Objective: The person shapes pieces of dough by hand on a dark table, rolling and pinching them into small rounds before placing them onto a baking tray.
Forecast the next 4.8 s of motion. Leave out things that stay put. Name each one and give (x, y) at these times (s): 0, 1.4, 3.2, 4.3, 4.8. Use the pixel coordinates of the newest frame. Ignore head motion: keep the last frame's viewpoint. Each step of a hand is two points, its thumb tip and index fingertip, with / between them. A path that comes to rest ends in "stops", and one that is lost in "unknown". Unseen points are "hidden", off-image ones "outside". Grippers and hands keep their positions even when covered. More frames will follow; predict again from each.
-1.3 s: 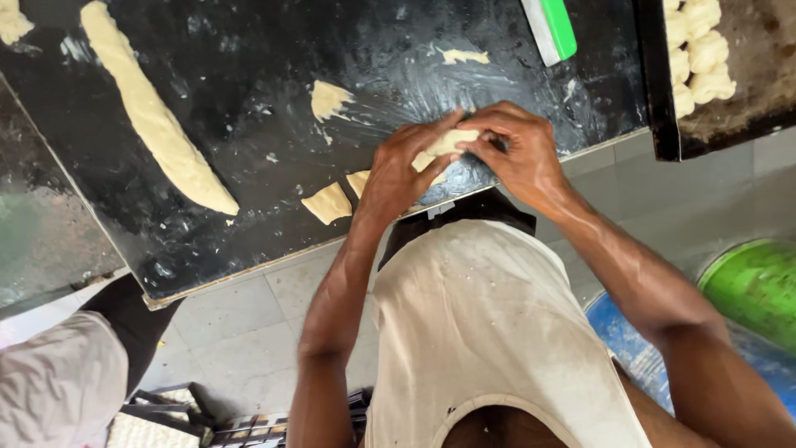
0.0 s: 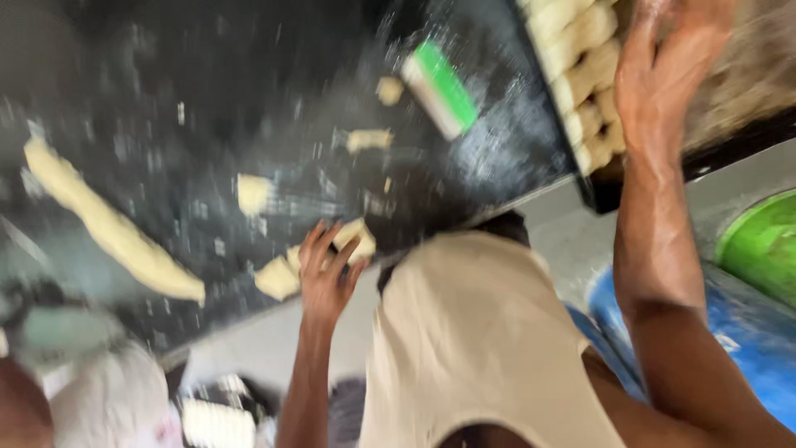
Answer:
small dough piece: (356, 239) (281, 236) hidden hidden hidden
small dough piece: (298, 258) (298, 258) (298, 258) (282, 216) (324, 196)
left hand: (363, 256)/(357, 237) (296, 239)/(292, 211) (244, 180)/(249, 166) (293, 226)/(299, 195) (325, 219)/(305, 184)
right hand: (600, 8)/(600, 5) (270, 248)/(255, 236) (607, 5)/(625, 4) (297, 249)/(278, 222) (334, 198)/(323, 181)

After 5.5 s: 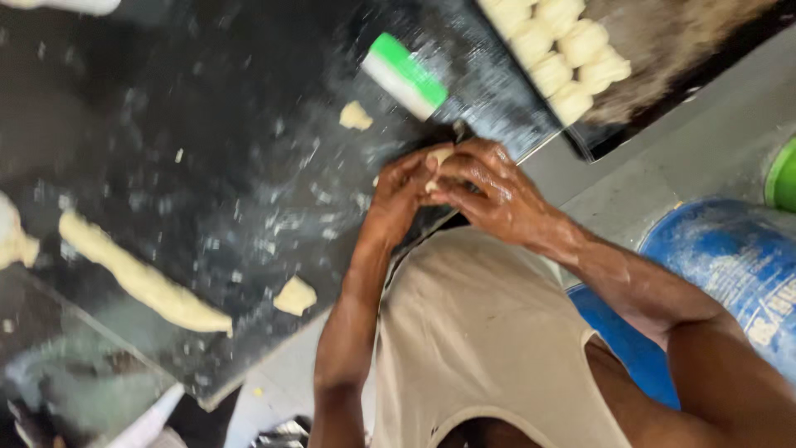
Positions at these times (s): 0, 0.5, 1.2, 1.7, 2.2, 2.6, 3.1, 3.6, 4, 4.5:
long dough strip: (139, 280) (139, 280) (139, 280) (139, 280) (139, 280) (139, 280) (139, 280) (139, 280) (139, 280) (178, 258)
small dough piece: (438, 168) outside hidden hidden hidden hidden hidden hidden hidden hidden
small dough piece: (295, 296) (295, 296) (297, 245) (309, 260) (354, 235) (388, 200) (643, 175) (557, 119) hidden hidden
small dough scrap: (354, 116) (354, 116) (304, 247) hidden hidden hidden hidden hidden hidden hidden
left hand: (426, 166)/(439, 148) (273, 214)/(267, 197) (303, 248)/(303, 234) (308, 259)/(310, 224) (352, 217)/(346, 191) (388, 207)/(401, 186) (428, 163)/(446, 134) (282, 260)/(288, 247) (234, 318)/(232, 305) (215, 338)/(186, 336)
right hand: (441, 198)/(440, 186) outside (331, 227)/(319, 224) (338, 269)/(309, 268) (384, 266)/(363, 263) (419, 230)/(402, 218) (724, 164)/(634, 146) (548, 184)/(610, 109) (221, 262)/(196, 235) (127, 258)/(90, 228)

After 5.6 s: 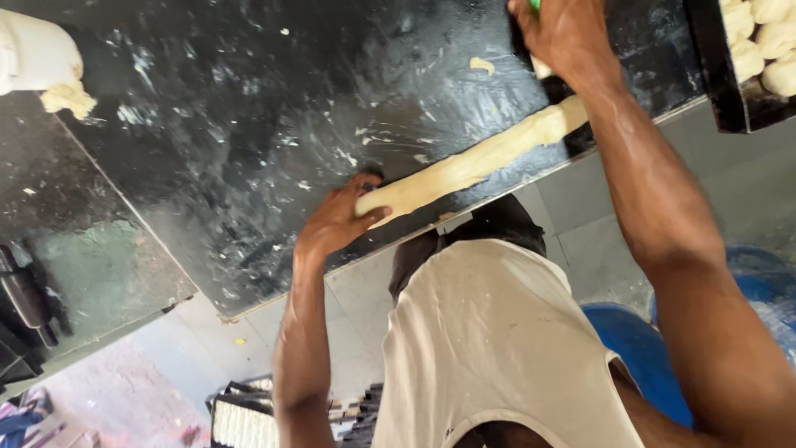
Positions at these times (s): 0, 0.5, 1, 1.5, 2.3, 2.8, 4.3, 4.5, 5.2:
green and white dough scraper: (539, 31) (403, 158) (456, 120) (540, 67) outside hidden hidden hidden outside
long dough strip: (473, 163) (518, 135) (545, 126) (625, 71) hidden hidden hidden hidden hidden
small dough piece: hidden hidden hidden (397, 172) (391, 162) (426, 117) (490, 125) (482, 92) (739, 53)
left hand: (387, 206)/(374, 176) (394, 198)/(384, 189) (439, 195)/(430, 170) (390, 178)/(392, 164) (401, 176)/(391, 161) (425, 127)/(422, 110) (493, 135)/(493, 97) (483, 103)/(482, 92) (585, 76)/(618, 32)
right hand: (511, 14)/(523, 2) (401, 166)/(392, 139) (463, 126)/(461, 99) (538, 81)/(545, 48) (598, 8)/outside (613, 74)/(601, 54) (504, 137)/(501, 122) (543, 210)/(521, 183) (716, 86)/(707, 70)

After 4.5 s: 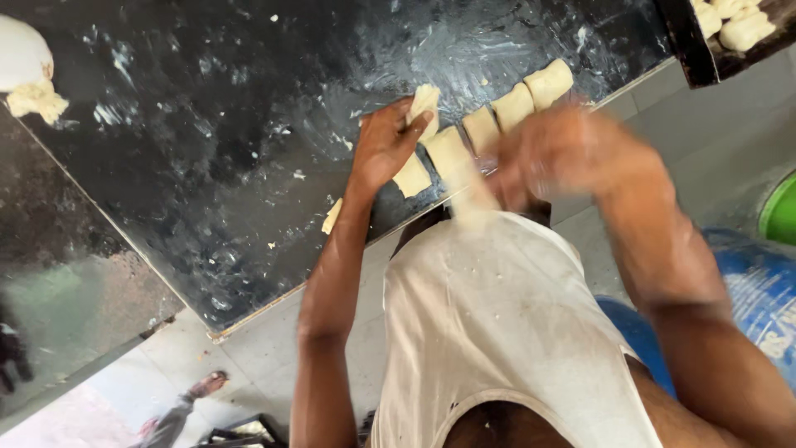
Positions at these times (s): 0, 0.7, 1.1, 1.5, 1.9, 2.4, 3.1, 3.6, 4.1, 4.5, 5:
small dough piece: (424, 109) (613, 72) (670, 34) stops
small dough piece: (481, 129) (481, 129) (481, 129) (481, 129) (481, 129) (481, 129) (481, 129) (481, 129) (430, 142) (402, 148) (267, 70)
small dough piece: (512, 107) (512, 107) (512, 107) (408, 92) (362, 40) (385, 100) (417, 86) (485, 50) outside hidden hidden
flat dough piece: (549, 83) (549, 83) (549, 83) (449, 68) (385, 52) (315, 34) stops
left hand: (428, 120)/(426, 110) (510, 89)/(532, 51) (442, 128)/(445, 103) (383, 128)/(390, 113) (376, 47)/(362, 27) (408, 111)/(404, 67) (442, 113)/(438, 76) (470, 97)/(476, 81) (522, 45)/(540, 12) (406, 175)/(414, 152) (290, 75)/(279, 58)
right hand: (484, 208)/(461, 185) (619, 91)/(610, 78) (610, 81)/(615, 70) (459, 99)/(458, 86) (399, 101)/(390, 94) (431, 100)/(423, 57) (452, 90)/(449, 69) (488, 96)/(483, 67) (693, 29)/(703, 13) outside (364, 70)/(356, 60)

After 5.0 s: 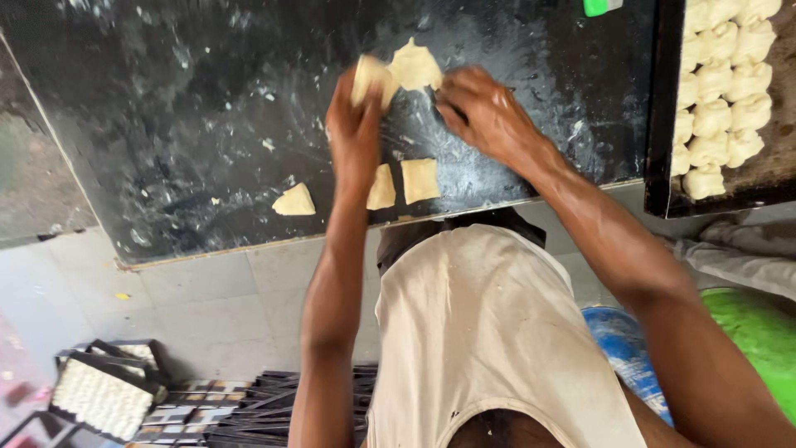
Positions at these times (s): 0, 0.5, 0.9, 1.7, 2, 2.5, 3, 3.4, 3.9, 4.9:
small dough piece: (420, 179) (420, 179) (420, 179) (420, 179) (420, 179) (420, 179) (420, 174) (394, 138) (432, 163) (481, 167)
small dough piece: (372, 82) (435, 65) (425, 155) (467, 135) (511, 139) (710, 153) hidden hidden hidden hidden
small dough scrap: hidden hidden hidden (508, 277) (551, 46) (551, 46) (551, 46) (441, 138) hidden hidden
left hand: (381, 88)/(374, 66) (439, 70)/(440, 50) (434, 168)/(443, 142) (464, 146)/(470, 126) (500, 150)/(515, 135) (532, 119)/(559, 91) (405, 195)/(419, 178) (393, 147)/(390, 141) (427, 175)/(448, 148) (467, 163)/(478, 138)
right hand: (448, 107)/(446, 97) (495, 170)/(482, 151) (440, 161)/(430, 142) (503, 230)/(487, 208) (520, 172)/(528, 147) (703, 165)/(712, 152) (750, 127)/(750, 118) (454, 136)/(449, 125) (443, 209)/(442, 181) (491, 156)/(493, 112)

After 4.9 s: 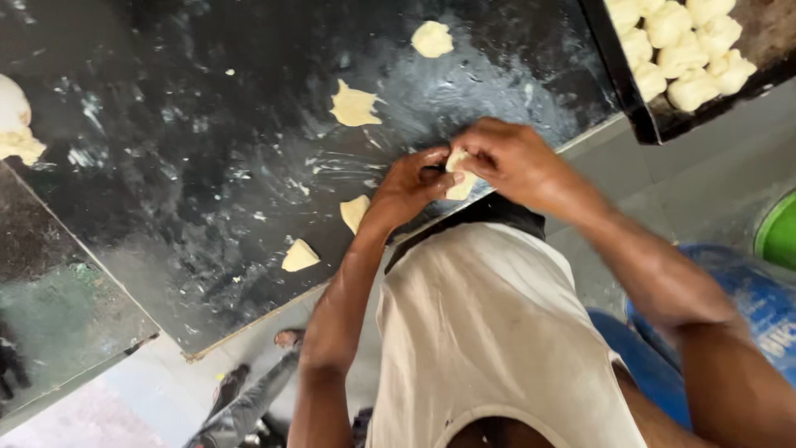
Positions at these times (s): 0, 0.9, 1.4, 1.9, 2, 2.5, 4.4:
small dough piece: (356, 213) (356, 213) (312, 178) (404, 174) (381, 173) (411, 182) hidden
left hand: (451, 169)/(456, 141) (325, 193)/(320, 175) (290, 196)/(305, 177) (416, 175)/(414, 148) (403, 176)/(411, 148) (422, 189)/(411, 159) (302, 266)/(283, 261)

